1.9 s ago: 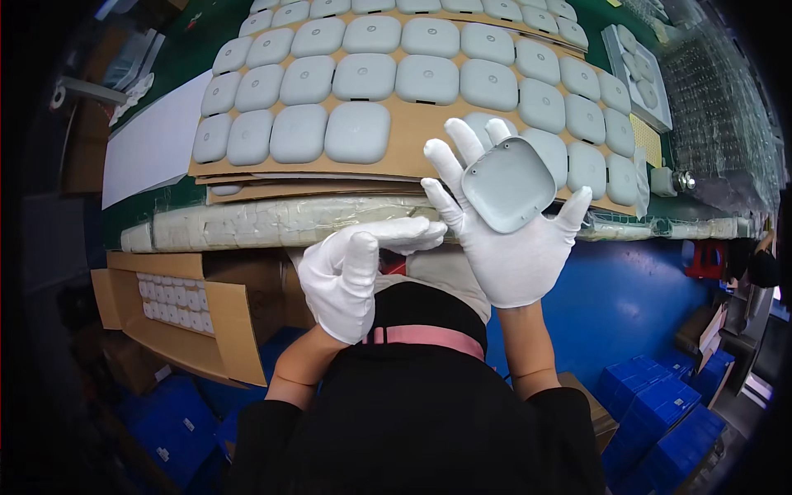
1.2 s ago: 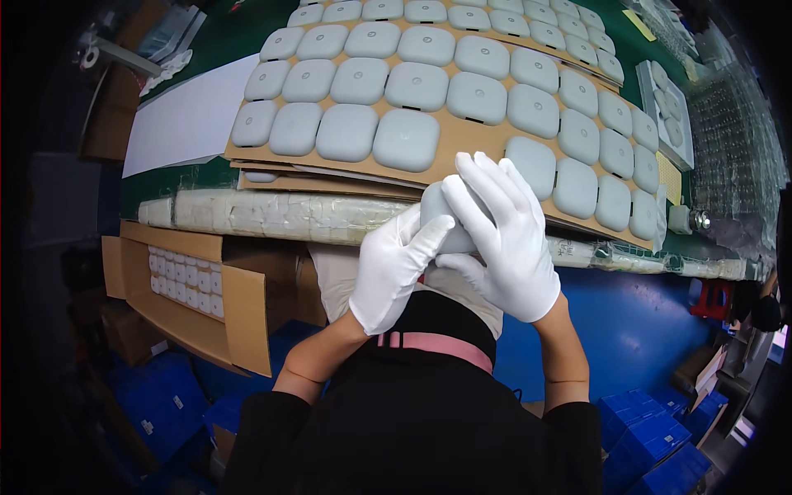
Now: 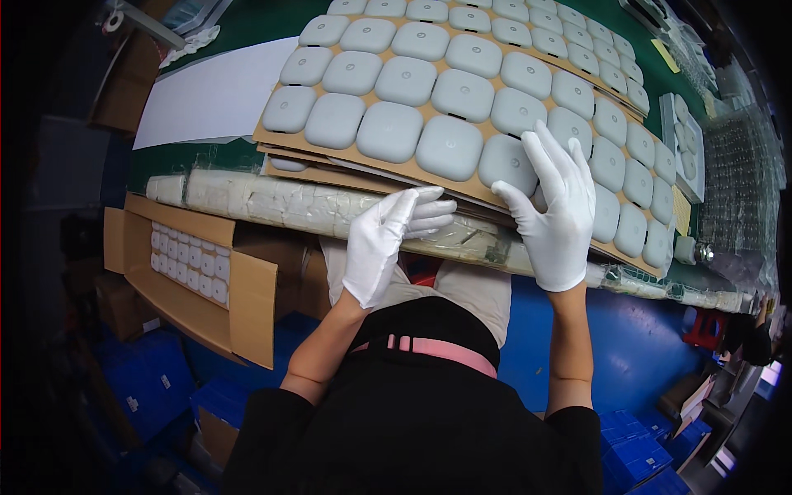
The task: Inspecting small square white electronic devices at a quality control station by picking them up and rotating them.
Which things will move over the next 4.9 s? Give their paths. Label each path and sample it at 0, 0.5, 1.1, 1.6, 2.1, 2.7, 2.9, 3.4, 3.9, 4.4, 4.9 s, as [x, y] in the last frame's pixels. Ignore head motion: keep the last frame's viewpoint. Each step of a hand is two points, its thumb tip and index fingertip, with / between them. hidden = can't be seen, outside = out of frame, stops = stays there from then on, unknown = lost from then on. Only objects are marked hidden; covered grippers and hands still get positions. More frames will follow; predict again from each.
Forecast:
white rounded square device shell: [448, 147] [442, 168] [462, 202] [466, 207] [480, 219] [479, 219] [500, 202] [518, 196] [443, 202] [450, 150] [449, 145]
left hand: [411, 192]/[438, 192] [410, 193]/[424, 193] [438, 242]/[427, 208] [446, 228]/[461, 212] [453, 233]/[450, 231] [432, 232]/[471, 237] [341, 228]/[417, 239] [339, 213]/[408, 211] [392, 204]/[430, 197] [358, 190]/[396, 187] [321, 180]/[357, 182]
right hand: [503, 184]/[522, 139] [468, 168]/[464, 133] [484, 209]/[489, 165] [524, 233]/[516, 192] [532, 223]/[528, 168] [538, 208]/[463, 182] [574, 200]/[494, 160] [601, 205]/[518, 150] [433, 245]/[435, 171] [450, 179]/[443, 122] [420, 177]/[419, 124]

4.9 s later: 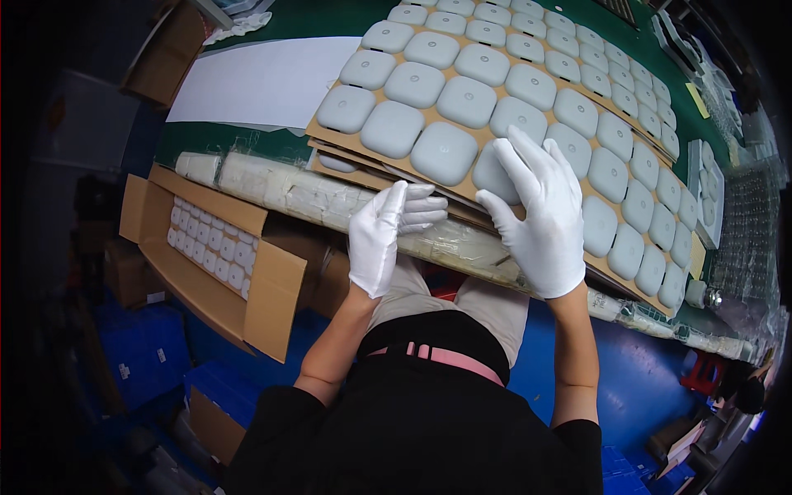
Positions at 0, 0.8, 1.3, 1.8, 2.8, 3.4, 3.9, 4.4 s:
white rounded square device shell: [443, 152] [447, 196] [456, 212] [473, 215] [475, 214] [515, 246] [521, 232] [452, 225]
left hand: [398, 184]/[427, 191] [423, 227]/[411, 206] [434, 231]/[433, 209] [441, 232]/[459, 225] [463, 228]/[452, 232] [542, 298]/[515, 279] [407, 262]/[467, 262] [429, 226]/[444, 229]
right hand: [495, 198]/[507, 151] [459, 210]/[455, 159] [522, 239]/[519, 188] [535, 237]/[532, 188] [495, 353]/[472, 302] [591, 228]/[516, 180] [593, 208]/[523, 168] [439, 261]/[463, 182]

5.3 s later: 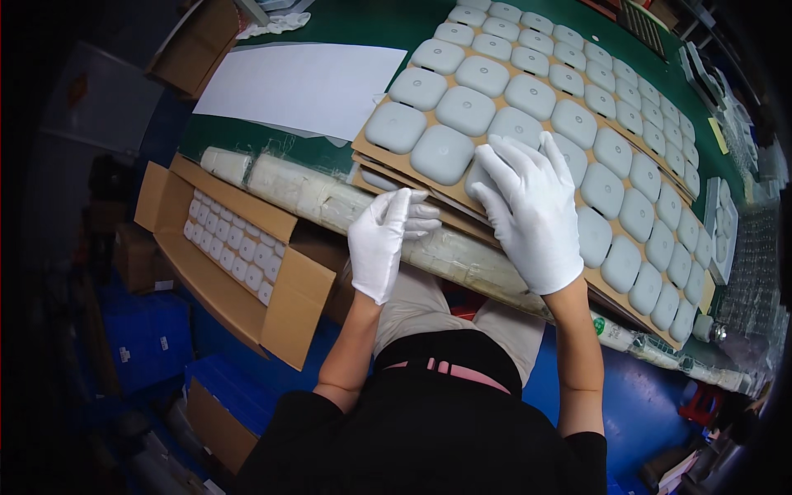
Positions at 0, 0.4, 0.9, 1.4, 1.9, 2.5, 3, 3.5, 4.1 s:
white rounded square device shell: [442, 153] [432, 183] [450, 212] [459, 226] [478, 231] [504, 249] [512, 270] [523, 255] [446, 226]
left hand: [405, 194]/[421, 198] [396, 189]/[409, 187] [417, 237]/[404, 215] [428, 243]/[441, 225] [440, 242]/[476, 234] [471, 279]/[488, 267] [521, 318]/[517, 301] [389, 321]/[464, 314] [421, 232]/[444, 222]
right hand: [485, 189]/[493, 150] [449, 171]/[444, 146] [477, 217]/[467, 184] [524, 257]/[512, 214] [543, 256]/[538, 209] [502, 296]/[507, 217] [594, 259]/[514, 207] [603, 233]/[529, 194] [427, 281]/[453, 198]

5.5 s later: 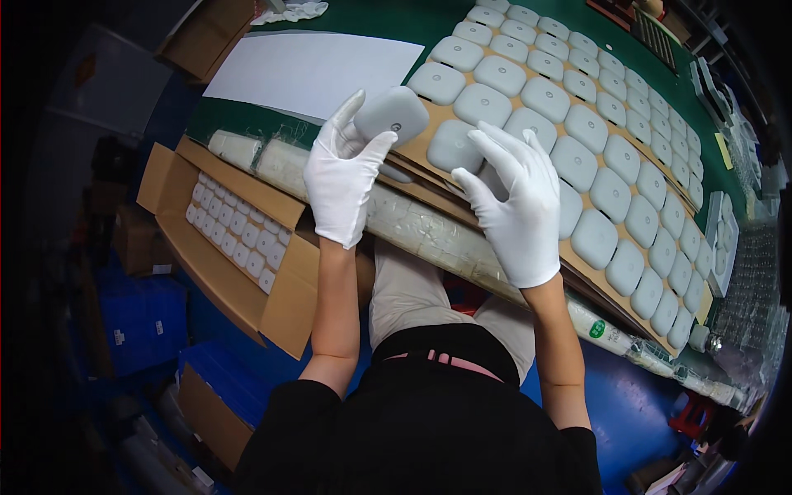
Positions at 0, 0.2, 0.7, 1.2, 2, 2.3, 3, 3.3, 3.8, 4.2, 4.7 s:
white rounded square device shell: [391, 118] [412, 159] [484, 214] [493, 231] [526, 242] [530, 253] [469, 227] [401, 139] [402, 119] [420, 108] [420, 108]
left hand: [395, 140]/[366, 103] [412, 184]/[383, 135] [474, 243]/[469, 180] [485, 244]/[476, 195] [498, 258]/[529, 239] [520, 264]/[541, 251] [472, 235]/[465, 211] [372, 148]/[373, 135] [364, 128]/[353, 109] [401, 105]/[397, 95] [445, 76]/[435, 77]
right hand: [467, 180]/[479, 137] [464, 203]/[482, 145] [490, 235]/[519, 177] [565, 248]/[558, 202] [577, 245]/[549, 205] [598, 233]/[532, 203] [468, 269]/[504, 184] [406, 175]/[432, 105] [401, 137]/[411, 99] [599, 196]/[610, 165] [721, 298]/[714, 295]

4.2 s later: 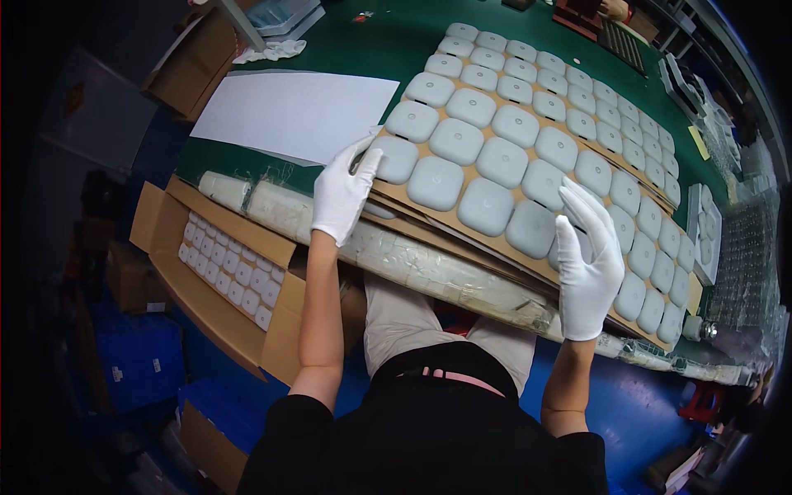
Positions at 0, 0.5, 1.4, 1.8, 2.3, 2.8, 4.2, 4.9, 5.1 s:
white rounded square device shell: [569, 251] [569, 251] [591, 254] [579, 266] [576, 265] [575, 264] [592, 104] [583, 103] [582, 101]
white rounded square device shell: [532, 229] [532, 229] [552, 233] [537, 246] [536, 247] [536, 247] [559, 87] [551, 88] [549, 86]
white rounded square device shell: [485, 207] [485, 207] [507, 214] [490, 228] [489, 231] [488, 231] [524, 71] stops
white rounded square device shell: [436, 183] [436, 183] [454, 188] [438, 202] [439, 208] [438, 208] [485, 55] stops
white rounded square device shell: [391, 158] [391, 158] [404, 159] [386, 168] [387, 180] [386, 178] [445, 36] [451, 47] [449, 50]
cardboard sheet with rows of white shells: [585, 210] [585, 210] [599, 211] [587, 217] [585, 219] [583, 216] [585, 80] [576, 83] [572, 85]
left hand: [375, 156]/[371, 145] [412, 124]/[404, 123] [430, 131]/[434, 128] [375, 139]/[388, 138] [370, 159]/[371, 162] [389, 152]/[383, 148] [496, 9]/[477, 18] [504, 24]/[479, 25] [502, 30]/[475, 25]
right hand: [556, 224]/[564, 194] [704, 287]/[697, 285] [716, 293]/[707, 280] [702, 292]/[692, 280] [699, 290]/[688, 280] [699, 287]/[690, 276] [702, 134]/[695, 135] [688, 138]/[686, 148] [686, 139]/[688, 151]

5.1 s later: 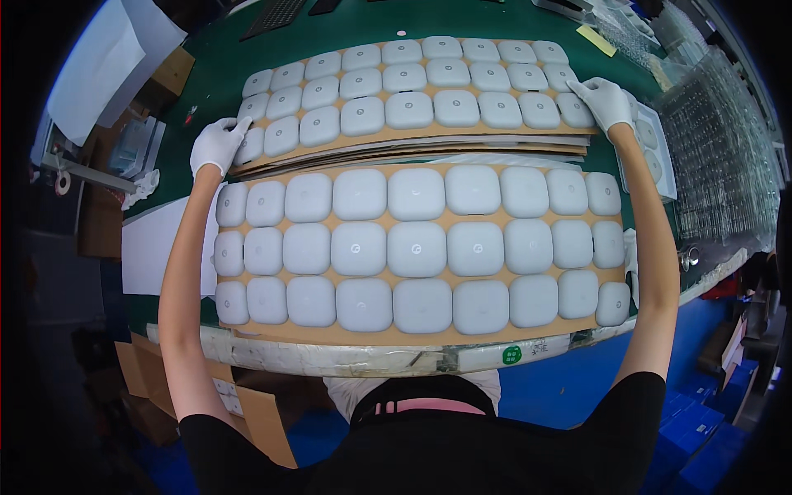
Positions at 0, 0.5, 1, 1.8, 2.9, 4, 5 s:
white rounded square device shell: [613, 303] [613, 303] [613, 303] [526, 372] [462, 378] [474, 374] [522, 336]
left hand: [251, 119]/[233, 126] [201, 156]/[202, 147] [342, 392]/[345, 364] [506, 445]/[515, 422] [438, 445]/[439, 418] [434, 445]/[451, 420] [440, 458]/[462, 445]
right hand: [573, 85]/[584, 99] [636, 187]/[639, 165] [595, 347]/[632, 310] [524, 424]/[562, 415] [493, 489]/[500, 428] [454, 462]/[471, 427] [557, 411]/[505, 378]

